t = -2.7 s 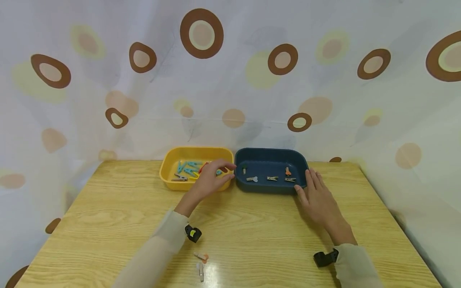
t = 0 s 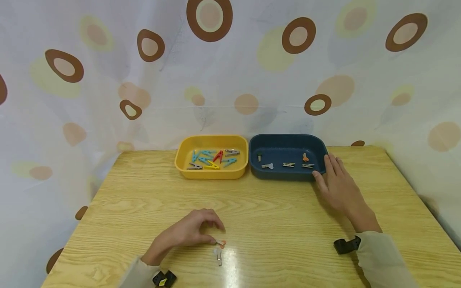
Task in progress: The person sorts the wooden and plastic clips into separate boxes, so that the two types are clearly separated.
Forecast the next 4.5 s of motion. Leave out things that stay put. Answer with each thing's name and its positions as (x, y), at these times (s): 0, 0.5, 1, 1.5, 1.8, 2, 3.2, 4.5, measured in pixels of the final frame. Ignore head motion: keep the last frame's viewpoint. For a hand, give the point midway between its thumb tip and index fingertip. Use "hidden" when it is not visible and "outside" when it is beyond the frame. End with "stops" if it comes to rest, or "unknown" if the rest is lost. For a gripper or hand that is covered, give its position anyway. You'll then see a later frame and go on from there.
wooden clip with orange decoration: (220, 243) (224, 239) (225, 238) (225, 236) (225, 236) (226, 234) (235, 215) (259, 174)
left hand: (226, 233) (228, 233) (227, 231) (227, 231) (228, 230) (229, 228) (236, 213) (258, 176)

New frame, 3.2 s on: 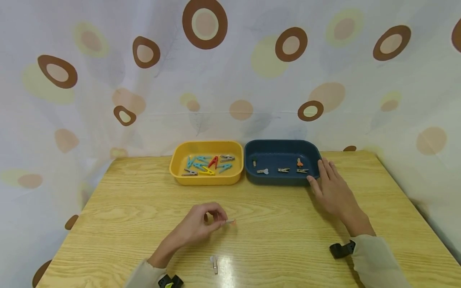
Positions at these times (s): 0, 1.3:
wooden clip with orange decoration: (231, 222) (254, 179)
left hand: (232, 219) (254, 182)

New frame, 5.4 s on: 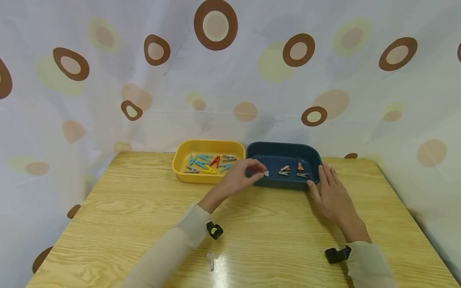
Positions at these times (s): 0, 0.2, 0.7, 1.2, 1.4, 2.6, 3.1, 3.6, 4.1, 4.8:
wooden clip with pale decoration: (211, 262) (211, 262) (211, 262) (211, 262) (211, 262) (211, 262) (211, 262) (212, 261) (214, 256) (221, 241)
left hand: (269, 173) (264, 177) (253, 190) (240, 204) (236, 207) (222, 238) (222, 249) (220, 256) (222, 252) (228, 236)

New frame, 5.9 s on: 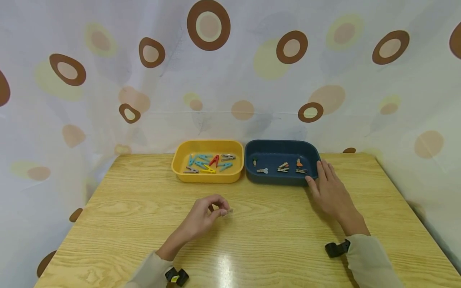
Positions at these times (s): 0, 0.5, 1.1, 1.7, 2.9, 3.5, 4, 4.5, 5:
wooden clip with pale decoration: (228, 211) (234, 202) (243, 189) (254, 171) (270, 153) (272, 153) (273, 154) (265, 161) (265, 161)
left hand: (233, 207) (240, 198) (248, 186) (257, 170) (273, 153) (275, 151) (275, 152) (273, 147) (265, 154)

